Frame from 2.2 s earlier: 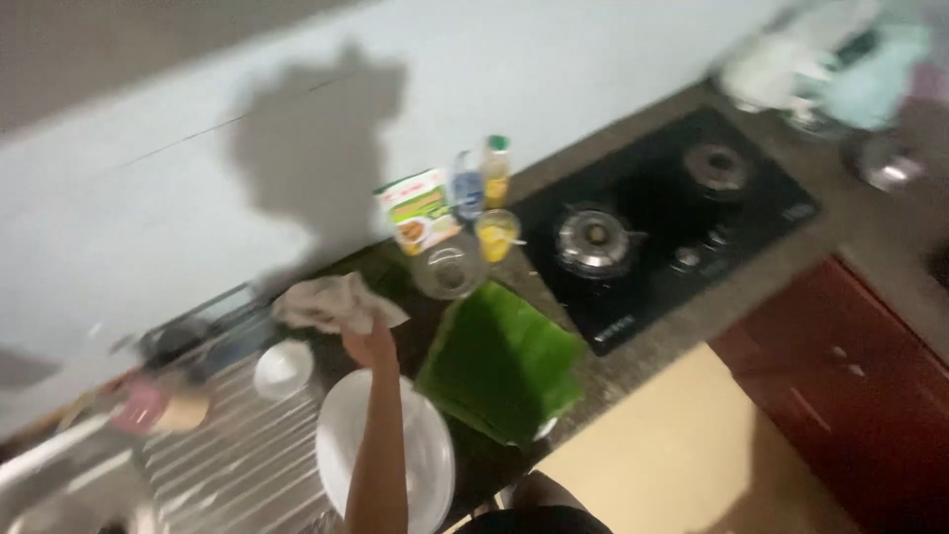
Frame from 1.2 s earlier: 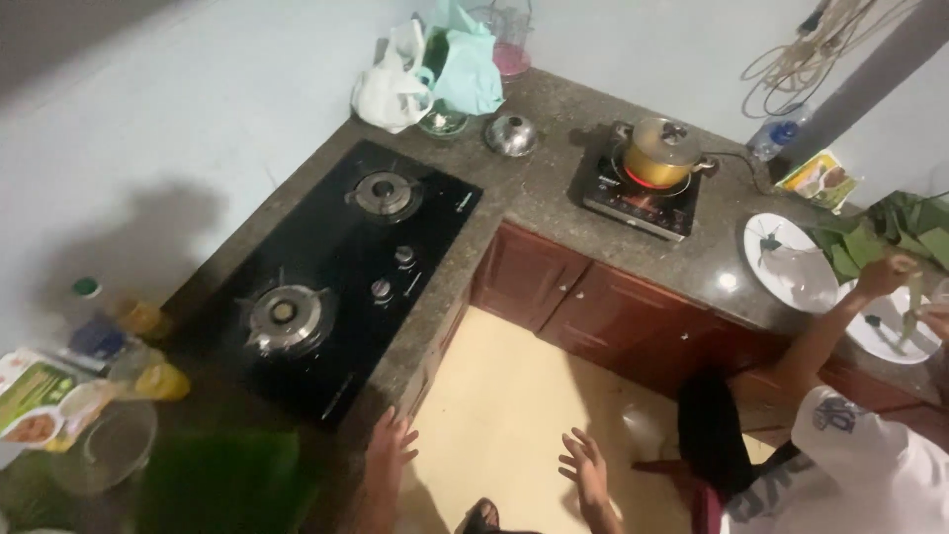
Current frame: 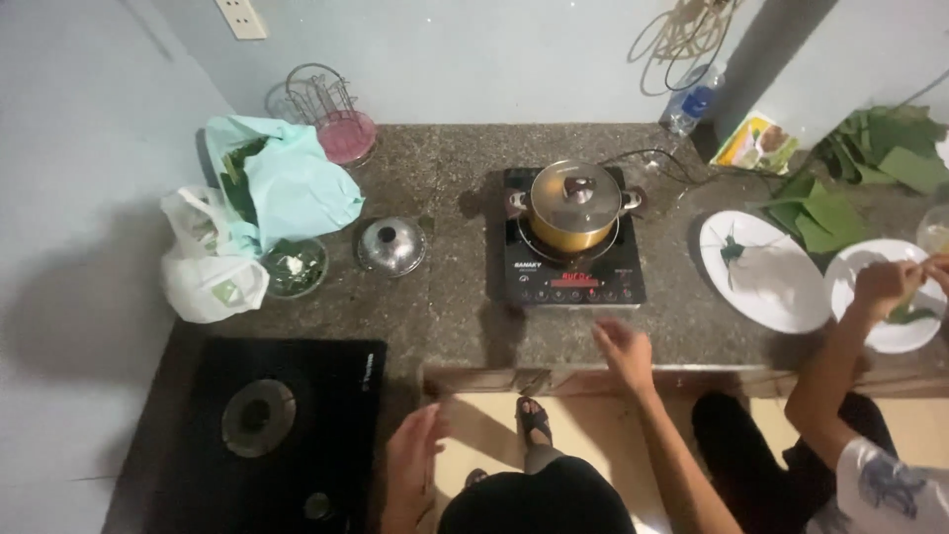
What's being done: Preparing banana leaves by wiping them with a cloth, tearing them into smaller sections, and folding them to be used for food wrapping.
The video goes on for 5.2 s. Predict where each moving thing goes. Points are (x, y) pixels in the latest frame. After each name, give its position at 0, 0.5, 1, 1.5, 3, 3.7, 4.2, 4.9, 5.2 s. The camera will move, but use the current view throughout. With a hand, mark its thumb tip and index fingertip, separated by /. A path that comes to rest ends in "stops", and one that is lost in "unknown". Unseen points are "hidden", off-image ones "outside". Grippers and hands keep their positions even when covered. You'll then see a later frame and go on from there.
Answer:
glass pot lid: (575, 194) (572, 198) (581, 178) (589, 148) (569, 200) hidden hidden hidden hidden
left hand: (430, 413)/(438, 407) (449, 349)/(456, 354) (452, 315)/(456, 313) (448, 300)/(447, 297) (436, 429)/(440, 423) outside outside outside outside
right hand: (595, 330)/(596, 326) (573, 200)/(569, 178) (583, 174)/(587, 167) (597, 146)/(602, 134) (561, 213)/(557, 191) outside outside outside outside

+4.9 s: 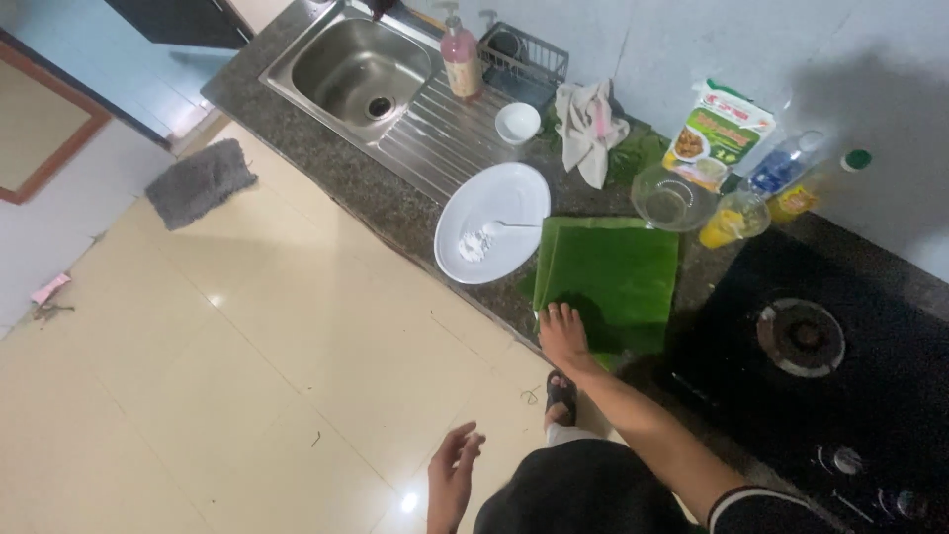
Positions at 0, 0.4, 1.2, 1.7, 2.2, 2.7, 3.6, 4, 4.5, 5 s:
large banana leaf sheet: (611, 285) (614, 279) (593, 259) (615, 286) (635, 273) (629, 282) (618, 274) (604, 284) (592, 297) (606, 283)
left hand: (474, 432)/(478, 423) (492, 340)/(498, 332) (628, 195)/(637, 204) (658, 220)/(657, 226) (644, 217)/(642, 226) (639, 219)/(633, 232) (617, 223)/(623, 227) (620, 223)/(620, 232) (620, 223)/(619, 234) (622, 234)/(621, 229)
right hand: (546, 327)/(544, 311) (563, 293)/(561, 295) (659, 214)/(663, 209) (662, 219)/(661, 220) (662, 214)/(659, 227) (661, 227)/(652, 233) (642, 220)/(635, 225) (634, 227)/(632, 236) (635, 224)/(633, 230) (641, 225)/(626, 234)

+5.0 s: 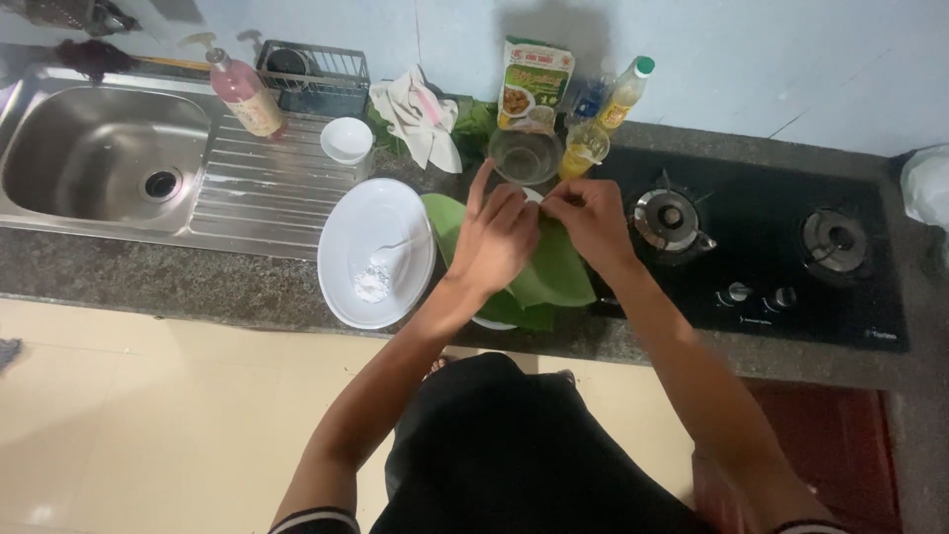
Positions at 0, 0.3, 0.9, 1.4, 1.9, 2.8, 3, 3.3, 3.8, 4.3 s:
large banana leaf sheet: (537, 261) (534, 267) (502, 250) (532, 261) (537, 254) (452, 234) (463, 236) (493, 237) (512, 219) (509, 229)
narrow banana leaf strip: hidden hidden hidden hidden hidden (530, 254) (464, 296) stops
left hand: (537, 211)/(531, 206) (534, 221)/(531, 216) (524, 209)/(529, 203) (532, 193)/(529, 194) (532, 193)/(530, 197) (412, 141)/(420, 138) (455, 156)/(464, 155) (481, 162)/(487, 156) (488, 161)/(500, 152) (494, 166)/(507, 158)
right hand: (549, 195)/(541, 209) (548, 203)/(540, 220) (548, 202)/(543, 216) (541, 177)/(544, 209) (554, 188)/(565, 213) (548, 210)/(578, 207) (504, 196)/(501, 180) (501, 165)/(500, 172) (530, 153)/(531, 167) (528, 161)/(530, 142)

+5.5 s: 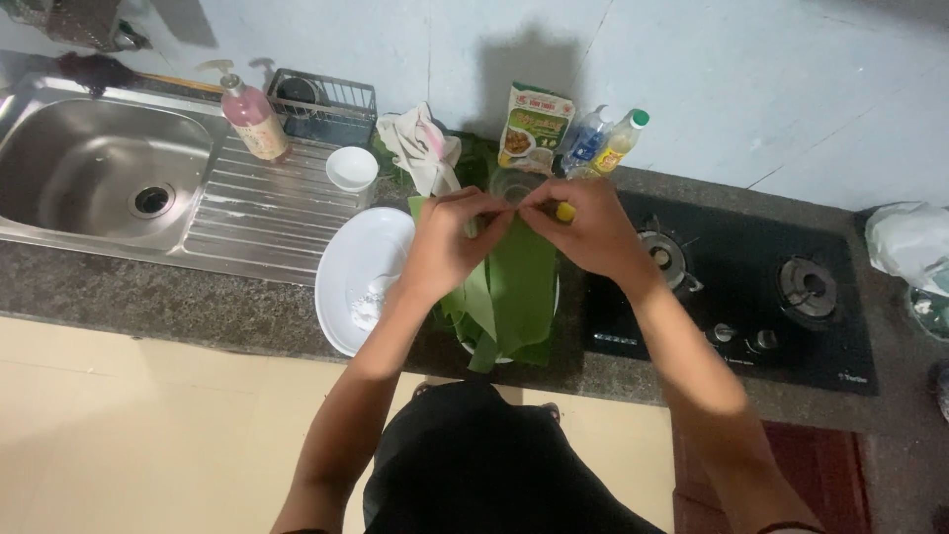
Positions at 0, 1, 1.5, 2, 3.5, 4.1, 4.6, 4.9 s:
large banana leaf sheet: (509, 279) (514, 260) (527, 278) (521, 291) (415, 269) (395, 288) (392, 291) (400, 290)
narrow banana leaf strip: hidden hidden hidden hidden (646, 306) (546, 302) (518, 312) (502, 309)
left hand: (506, 213)/(515, 211) (505, 212)/(501, 208) (515, 225)/(512, 234) (509, 236)/(508, 249) (332, 191)/(340, 179) (336, 208)/(333, 196) (348, 207)/(347, 195) (358, 212)/(356, 200)
right hand: (520, 205)/(516, 205) (516, 193)/(512, 200) (522, 200)/(524, 215) (515, 216)/(513, 227) (790, 276)/(788, 283) (593, 255)/(594, 253) (545, 254)/(546, 254) (527, 257)/(534, 247)

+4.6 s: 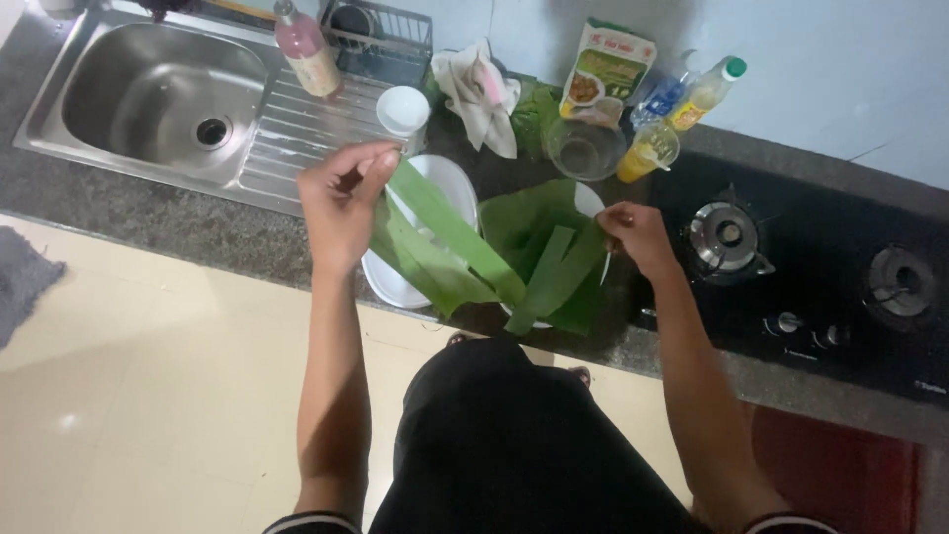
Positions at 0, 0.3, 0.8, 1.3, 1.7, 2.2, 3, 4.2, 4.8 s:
large banana leaf sheet: (439, 245) (447, 245) (517, 269) (556, 259) (543, 283) (540, 302) (470, 275) (466, 291) (538, 267)
narrow banana leaf strip: (566, 274) (549, 270) (545, 287) (536, 321) (536, 321) (536, 321) (536, 321) hidden hidden
narrow banana leaf strip: hidden hidden hidden hidden hidden hidden (720, 320) (521, 312) (521, 312)
left hand: (399, 151)/(398, 137) (409, 157)/(408, 143) (530, 193)/(538, 189) (558, 208)/(569, 206) (563, 216)/(571, 215) (555, 239)/(554, 249) (405, 174)/(417, 172) (487, 231)/(496, 222) (545, 215)/(557, 214)
right hand: (602, 214)/(603, 215) (582, 216)/(591, 206) (524, 221)/(527, 209) (587, 204)/(581, 202) (580, 209)/(573, 224) (569, 226)/(566, 243) (868, 268)/(853, 276) (511, 246)/(505, 224) (571, 222)/(571, 226)

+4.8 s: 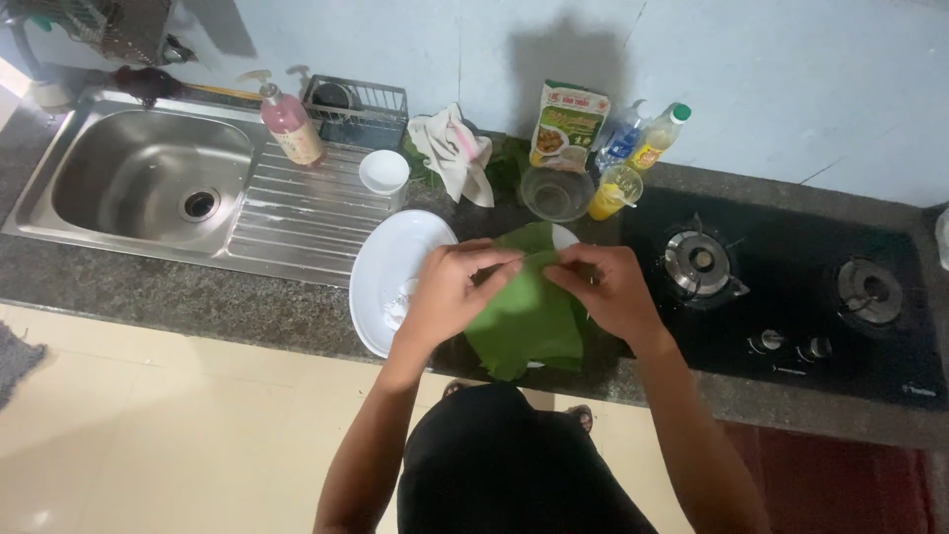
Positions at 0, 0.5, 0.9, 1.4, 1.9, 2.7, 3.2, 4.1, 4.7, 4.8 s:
large banana leaf sheet: (519, 311) (523, 303) (518, 330) (531, 331) (534, 310) (353, 353) (401, 340) (544, 316) (544, 324) (547, 326)
left hand: (519, 262)/(530, 261) (517, 259)/(524, 255) (520, 266)/(525, 265) (525, 280)/(526, 287) (529, 291)/(539, 295) (251, 320)/(250, 315) (366, 307)/(365, 303) (536, 261)/(542, 251) (541, 267)/(549, 265) (546, 269)/(551, 266)
right hand: (545, 266)/(547, 270) (540, 258)/(533, 238) (533, 264)/(528, 262) (534, 271)/(537, 276) (558, 265)/(553, 266) (547, 269)/(547, 273) (540, 249)/(546, 246) (562, 269)/(564, 282) (552, 265)/(550, 252) (556, 262)/(552, 260)

